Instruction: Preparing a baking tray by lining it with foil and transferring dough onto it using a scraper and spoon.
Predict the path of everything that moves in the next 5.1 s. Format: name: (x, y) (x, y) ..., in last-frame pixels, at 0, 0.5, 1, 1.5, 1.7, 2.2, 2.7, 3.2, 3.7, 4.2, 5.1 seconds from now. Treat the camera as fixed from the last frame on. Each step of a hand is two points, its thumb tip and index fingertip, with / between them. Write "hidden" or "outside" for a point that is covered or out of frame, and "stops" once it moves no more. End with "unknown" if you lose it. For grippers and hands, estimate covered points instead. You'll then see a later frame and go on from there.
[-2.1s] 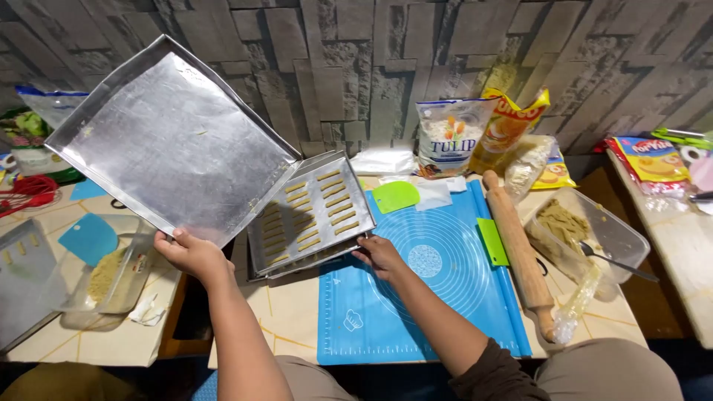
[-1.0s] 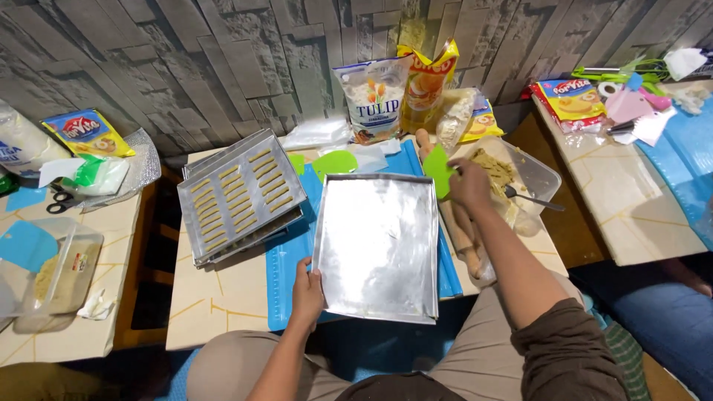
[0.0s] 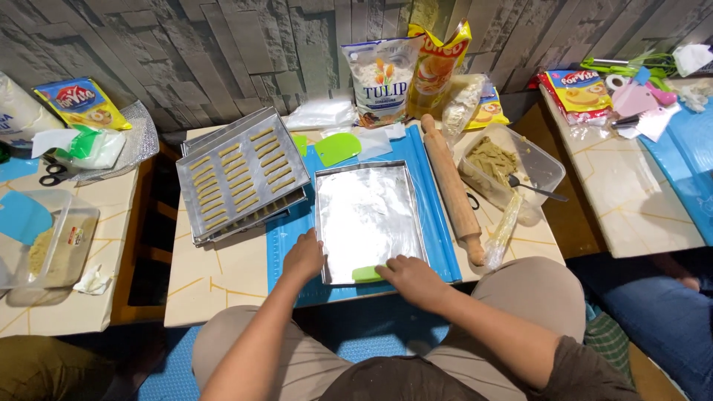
green rectangular dough scraper: (370, 274) (370, 243) (371, 194) (380, 209) (380, 209) (377, 181) (374, 171) (337, 195) (331, 180) (356, 208) (364, 274)
left hand: (320, 243)/(313, 232) (315, 248)/(311, 224) (312, 247)/(311, 225) (313, 242)/(310, 219) (313, 242)/(310, 217) stops
right hand: (390, 276)/(381, 271) (391, 250)/(380, 242) (394, 198)/(384, 192) (403, 215)/(392, 203) (401, 213)/(391, 203) (396, 184)/(390, 176) (401, 180)/(391, 171) (356, 199)/(344, 192) (352, 185)/(341, 178) (387, 212)/(374, 208) (384, 281)/(380, 272)

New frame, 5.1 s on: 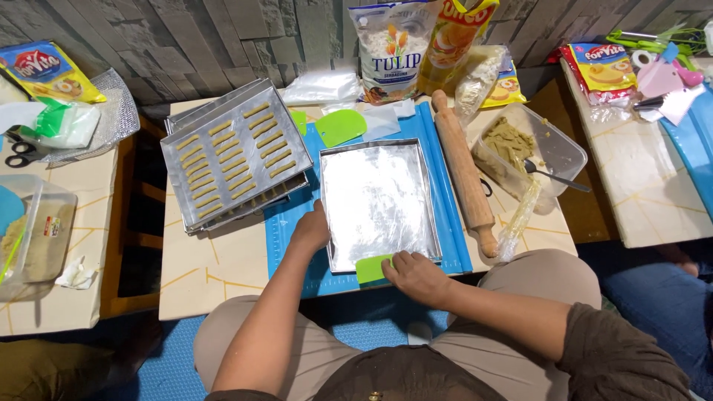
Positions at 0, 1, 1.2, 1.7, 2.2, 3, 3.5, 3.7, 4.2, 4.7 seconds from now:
green rectangular dough scraper: (374, 268) (353, 252) (373, 222) (526, 129) (562, 130) (566, 118) (565, 107) (568, 106) (580, 103) (532, 90)
left hand: (324, 232)/(319, 202) (322, 227)/(318, 202) (324, 228)/(320, 205) (326, 227)/(319, 206) (334, 225)/(321, 213) (333, 226)/(322, 212) (330, 225)/(323, 213) (333, 226)/(323, 213) (336, 222)/(324, 214) (328, 224)/(319, 205)
right hand: (392, 272)/(387, 262) (373, 254)/(365, 246) (392, 229)/(388, 220) (540, 134)/(543, 131) (572, 136)/(590, 133) (574, 126)/(592, 123) (574, 113)/(583, 113) (577, 112)/(586, 114) (587, 111)/(590, 115) (540, 99)/(545, 100)

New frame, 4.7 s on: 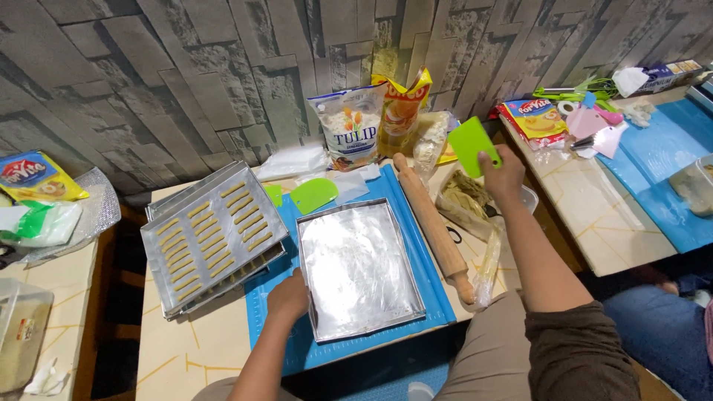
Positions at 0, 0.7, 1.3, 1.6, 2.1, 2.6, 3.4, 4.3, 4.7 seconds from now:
green rectangular dough scraper: (474, 147) (412, 164) (351, 187) (322, 193) stops
clear piping bag of dough: (490, 264) (490, 264) (490, 264) (490, 264) (490, 264) (500, 267) (411, 306) (402, 276) (413, 267)
left hand: (306, 291)/(297, 273) (305, 286)/(296, 273) (306, 286)/(297, 274) (305, 285)/(296, 273) (307, 284)/(295, 272) (330, 283)/(319, 266) (376, 251)/(387, 264) (388, 255)/(395, 269) (399, 263)/(404, 274)
right hand: (482, 154)/(487, 153) (429, 177)/(429, 174) (370, 194)/(361, 188) (341, 198)/(335, 187) (459, 190)/(459, 183) (490, 227)/(486, 213) (388, 273)/(383, 270) (388, 235)/(381, 242) (397, 227)/(392, 234)

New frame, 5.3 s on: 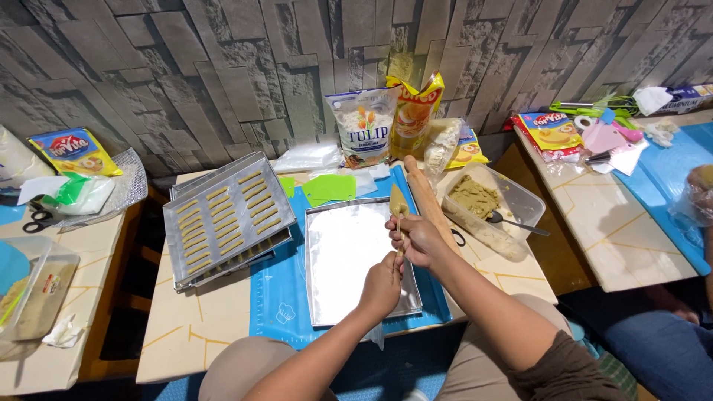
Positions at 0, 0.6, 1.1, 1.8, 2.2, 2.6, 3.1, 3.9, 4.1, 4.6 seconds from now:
clear piping bag of dough: (399, 237) (388, 236) (397, 239) (445, 218) (440, 225) (403, 253) (373, 264) (358, 259) stops
left hand: (399, 257)/(401, 273) (396, 264)/(398, 278) (403, 284)/(406, 287) (388, 293)/(391, 286) (401, 276)/(396, 261) (392, 288)/(396, 284) (375, 312)/(367, 288) (361, 319)/(370, 305) (366, 323)/(371, 302) (365, 326)/(370, 301)
right hand: (395, 217)/(393, 220) (386, 215)/(388, 228) (383, 221)/(381, 212) (454, 171)/(442, 177) (445, 182)/(432, 182) (388, 220)/(384, 214) (434, 206)/(432, 200) (344, 197)/(339, 187) (331, 202)/(339, 184) (348, 188)/(340, 175)

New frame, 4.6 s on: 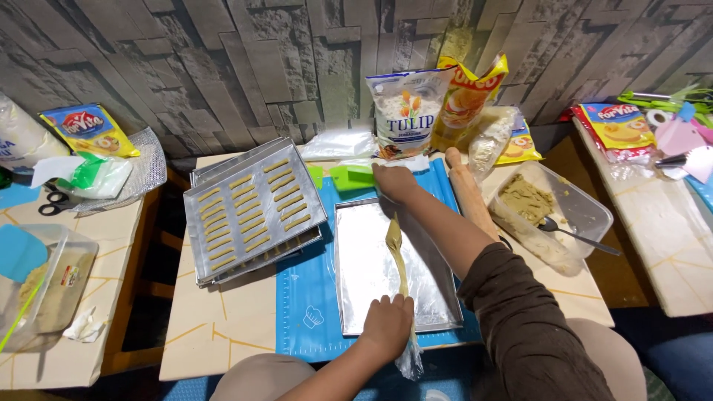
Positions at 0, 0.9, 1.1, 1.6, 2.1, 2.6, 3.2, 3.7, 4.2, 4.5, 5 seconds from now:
green rectangular dough scraper: (356, 175) (395, 299) (392, 286) (387, 323) (386, 314) (397, 279) (389, 276) (389, 308) (386, 295) (398, 267) (399, 265)
clear piping bag of dough: (401, 270) (394, 262) (392, 260) (395, 261) (395, 262) (397, 268) (390, 256) (392, 258) (390, 257) (390, 253) (387, 236)
left hand: (399, 334)/(405, 306) (418, 345)/(403, 312) (420, 347)/(404, 313) (425, 352)/(410, 341) (423, 349)/(408, 343) (424, 344)/(420, 320) (418, 336)/(403, 304) (419, 340)/(405, 335) (420, 334)/(410, 306) (390, 305)/(378, 307) (408, 301)/(384, 295)
right hand: (383, 180)/(374, 164) (418, 300)/(409, 289) (416, 285)/(408, 277) (407, 321)/(401, 318) (404, 308)/(402, 310) (411, 287)/(409, 284) (411, 275)/(400, 269) (407, 309)/(405, 310) (406, 295)/(400, 290) (406, 276)/(403, 267) (397, 272)/(398, 259)

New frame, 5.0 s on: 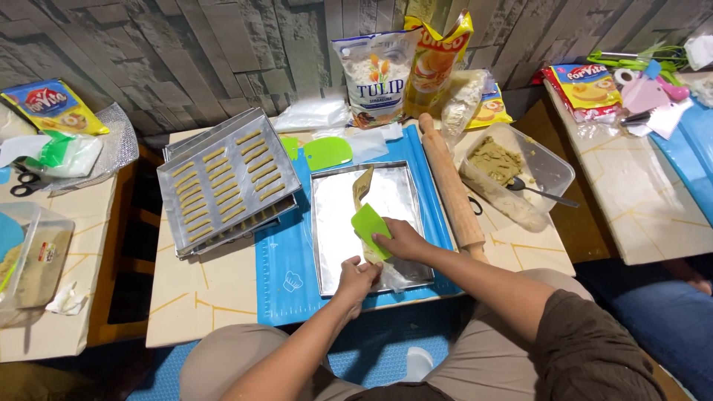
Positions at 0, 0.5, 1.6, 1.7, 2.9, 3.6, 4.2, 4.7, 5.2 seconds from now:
green rectangular dough scraper: (372, 229) (360, 264) (359, 230) (360, 254) (362, 232) (354, 251) (363, 219) (356, 255) (356, 237)
clear piping bag of dough: (361, 203) (364, 225) (366, 222) (366, 223) (367, 224) (365, 221) (368, 234) (366, 228) (368, 218)
left hand: (382, 263)/(360, 260) (369, 270)/(377, 270) (367, 267)/(379, 272) (368, 267)/(380, 272) (378, 253)/(382, 261) (373, 266)/(377, 271) stops
right hand: (373, 237)/(374, 225) (374, 262)/(372, 260) (373, 237)/(374, 238) (372, 252)/(373, 251) (379, 237)/(369, 230) (366, 250)/(370, 250) (376, 223)/(377, 226) (368, 255)/(372, 255) (368, 237)/(370, 236)

